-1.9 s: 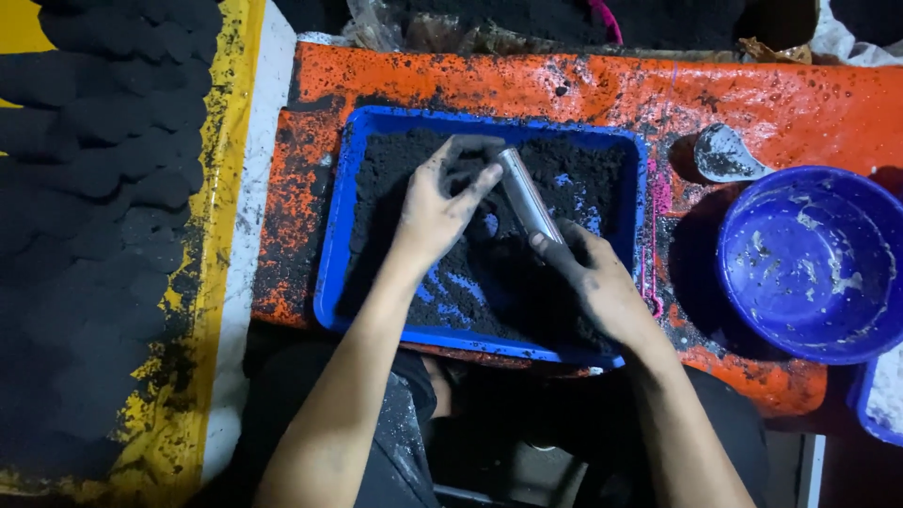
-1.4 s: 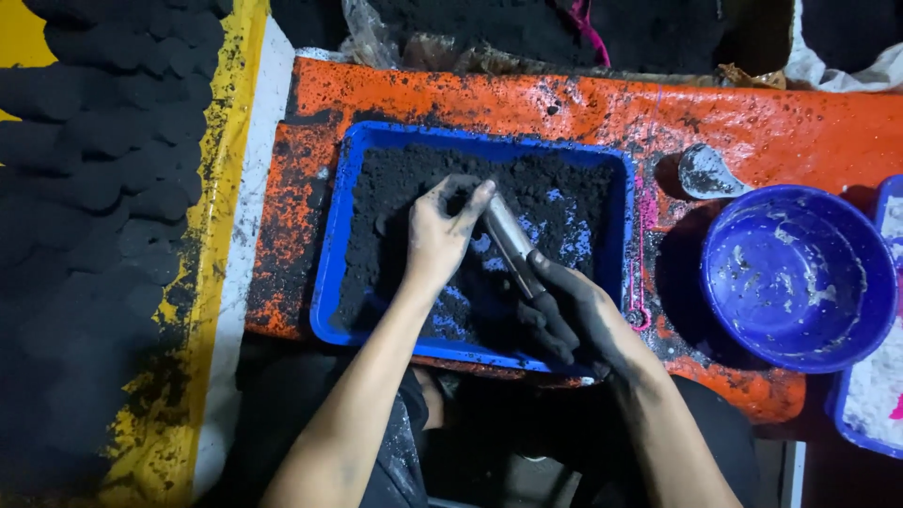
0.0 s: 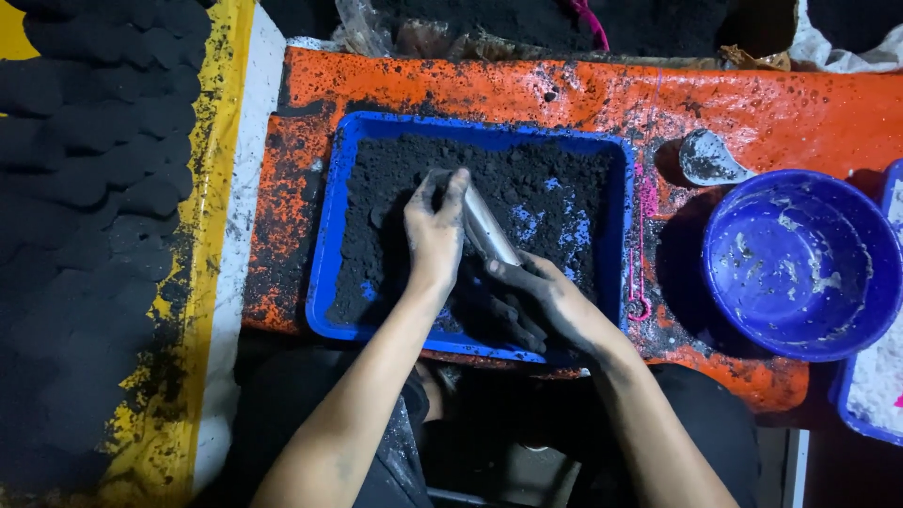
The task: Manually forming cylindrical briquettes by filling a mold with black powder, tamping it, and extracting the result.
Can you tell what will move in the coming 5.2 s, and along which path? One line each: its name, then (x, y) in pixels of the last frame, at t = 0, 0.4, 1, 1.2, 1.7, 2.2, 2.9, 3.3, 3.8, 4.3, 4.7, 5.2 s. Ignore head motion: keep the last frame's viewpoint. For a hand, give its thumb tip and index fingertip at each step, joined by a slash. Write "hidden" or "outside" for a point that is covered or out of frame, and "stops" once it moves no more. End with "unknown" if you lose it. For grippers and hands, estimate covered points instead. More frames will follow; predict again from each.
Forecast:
metal tube mold: (485, 230) (485, 208) (421, 196) (396, 192) (432, 194) (449, 219) (418, 249) (429, 249) (392, 180) (338, 164) (341, 172) (315, 161)
black tamping rod: (522, 286) (529, 270) (496, 274) (485, 271) (524, 293) (537, 283) (544, 258) (545, 255) (607, 239) (563, 208) stops
left hand: (467, 175)/(467, 181) (472, 154)/(457, 153) (385, 124)/(375, 150) (344, 123)/(364, 139) (413, 146)/(429, 153) (484, 229)/(465, 215) (496, 225)/(461, 252) (488, 227)/(455, 260) (364, 124)/(413, 161) (242, 120)/(314, 122) (247, 123)/(314, 129) (233, 112)/(286, 125)
right hand: (489, 282)/(479, 289) (491, 272)/(493, 256) (497, 295)/(494, 324) (494, 297)/(503, 292) (519, 274)/(511, 315) (535, 297)/(547, 332) (587, 303)/(566, 248) (576, 290)/(562, 246) (604, 268)/(610, 272) (494, 267)/(478, 204) (430, 239)/(437, 203) (392, 262)/(389, 191)

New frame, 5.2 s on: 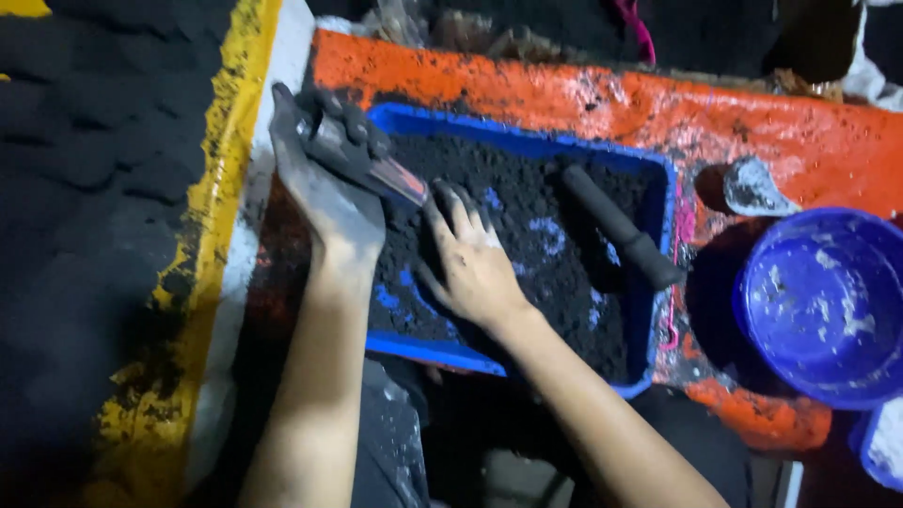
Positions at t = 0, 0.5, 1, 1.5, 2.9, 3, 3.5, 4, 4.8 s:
metal tube mold: (364, 164) (364, 166) (365, 163) (325, 158) (357, 162) stops
left hand: (281, 102)/(337, 120) (284, 104)/(336, 120) (285, 96)/(343, 114) (235, 100)/(300, 110) (288, 98)/(342, 116) (294, 100)/(347, 118) (300, 101)/(349, 120) (299, 102)/(347, 116) (300, 95)/(349, 112)
right hand: (420, 274)/(426, 198) (476, 213)/(491, 183) (392, 248)/(385, 218) (424, 227)/(438, 191) (422, 252)/(452, 260) (427, 227)/(462, 233) (494, 203)/(517, 198) (515, 197)/(510, 189) (449, 232)/(443, 221)

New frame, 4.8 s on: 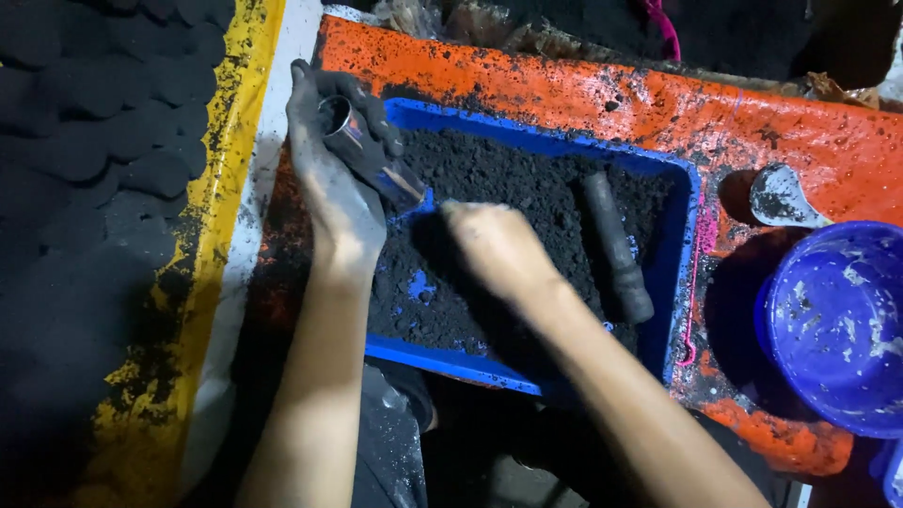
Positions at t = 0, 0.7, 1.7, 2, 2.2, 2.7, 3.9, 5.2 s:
metal tube mold: (374, 157) (387, 155) (364, 152) (371, 153) (369, 154) (385, 162) (539, 214) (518, 221)
left hand: (304, 81)/(358, 101) (330, 83)/(379, 104) (298, 83)/(355, 103) (302, 81)/(356, 98) (301, 84)/(358, 101) (325, 92)/(376, 108) (537, 245)/(548, 180) (522, 246)/(518, 175)
right hand: (461, 230)/(454, 218) (423, 276)/(411, 212) (545, 210)/(542, 178) (445, 265)/(457, 185) (404, 322)/(394, 241) (476, 228)/(484, 234) (613, 150)/(603, 158) (564, 312)/(555, 281)

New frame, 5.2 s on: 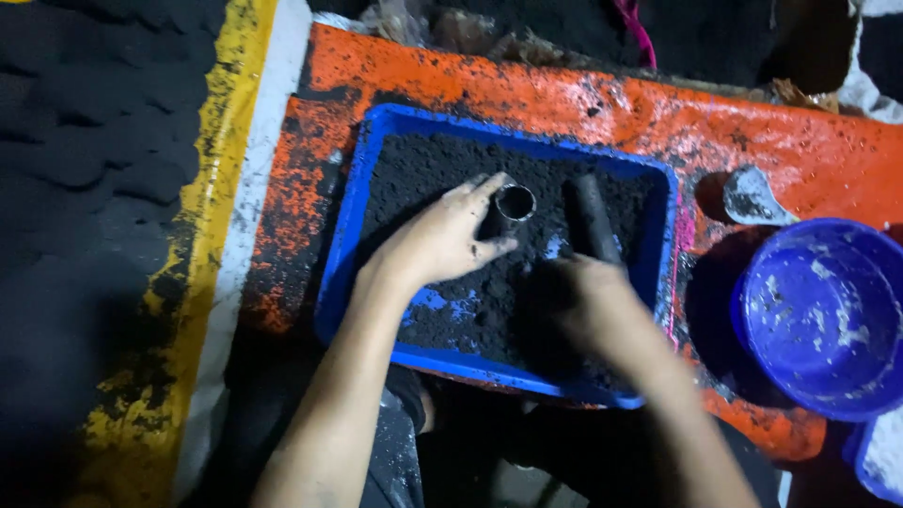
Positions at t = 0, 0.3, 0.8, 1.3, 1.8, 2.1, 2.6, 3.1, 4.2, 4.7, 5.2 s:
left hand: (512, 240)/(507, 173) (500, 250)/(502, 189) (513, 240)/(502, 181) (514, 235)/(504, 177) (503, 249)/(491, 217) (526, 240)/(516, 169) (526, 236)/(506, 171) (498, 248)/(501, 213) (490, 246)/(499, 227) (518, 243)/(509, 185) (501, 248)/(501, 197)
right hand: (553, 303)/(544, 274) (574, 225)/(586, 183) (535, 335)/(516, 271) (535, 306)/(529, 296) (595, 189)/(585, 191) (524, 253)/(534, 159) (560, 276)/(545, 233) (567, 189)/(556, 166) (603, 201)/(581, 182) (518, 365)/(499, 302) (583, 272)/(595, 229)

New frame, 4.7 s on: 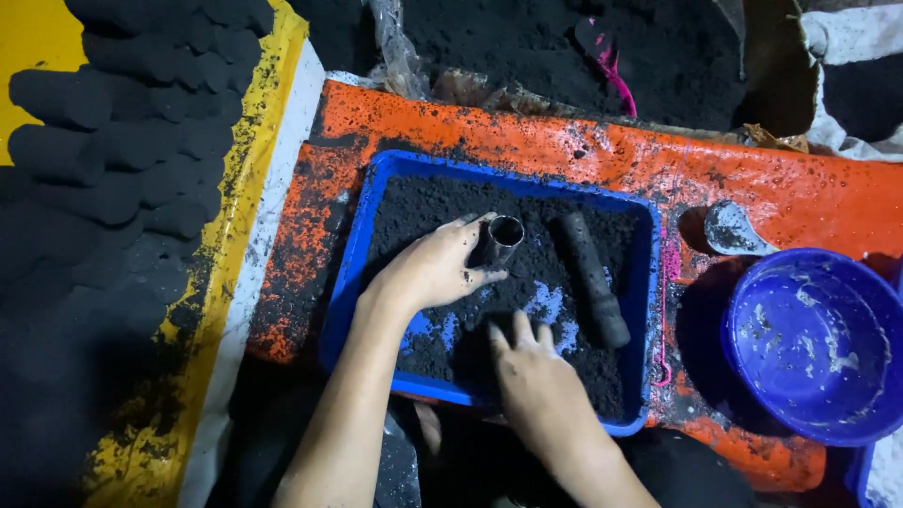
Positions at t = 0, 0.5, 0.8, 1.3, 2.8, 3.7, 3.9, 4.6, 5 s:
left hand: (506, 272)/(498, 221) (492, 278)/(492, 232) (486, 278)/(483, 262) (497, 275)/(493, 247) (498, 281)/(489, 251) (485, 283)/(475, 265) (497, 281)/(484, 261) (495, 280)/(470, 267) (489, 283)/(475, 268)
right hand: (512, 391)/(494, 330) (565, 298)/(577, 259) (572, 243)/(567, 205) (451, 366)/(459, 309) (565, 394)/(550, 343) (581, 292)/(585, 250) (580, 364)/(565, 298) (558, 336)/(544, 321) (579, 284)/(578, 233)

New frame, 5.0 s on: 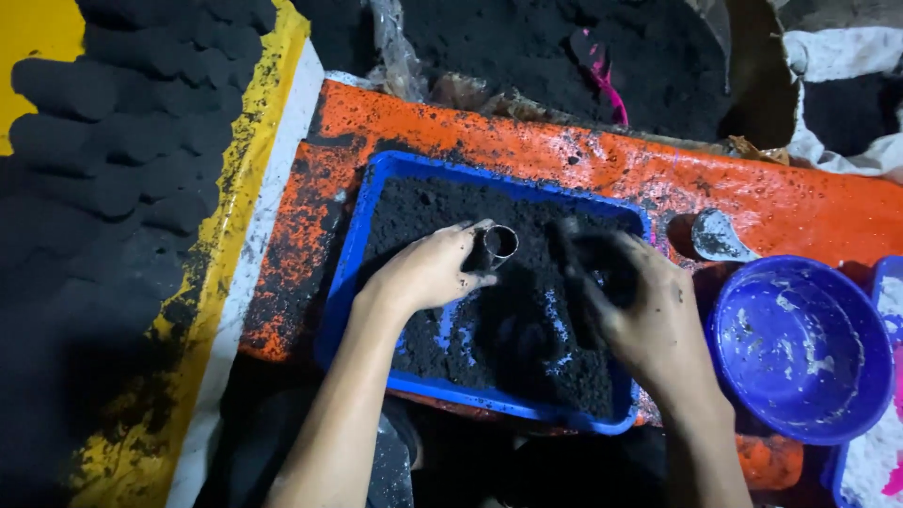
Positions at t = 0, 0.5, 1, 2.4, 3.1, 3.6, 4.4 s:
metal tube mold: (494, 251) (495, 251) (477, 254) (484, 284) (470, 269) stops
black tamping rod: (581, 268) (586, 284) (570, 254) (454, 279) (433, 265) (448, 260) (444, 252)
left hand: (487, 282)/(473, 267) (495, 282)/(463, 273) (468, 285)/(453, 276) (475, 290)/(475, 258) (476, 294)/(471, 269) (460, 292)/(470, 269) (451, 294)/(470, 264)
right hand: (576, 282)/(576, 234) (594, 340)/(619, 290) (608, 295)/(617, 251) (490, 294)/(497, 271) (470, 274)/(458, 267) (470, 255)/(494, 258) (470, 249)/(489, 248)

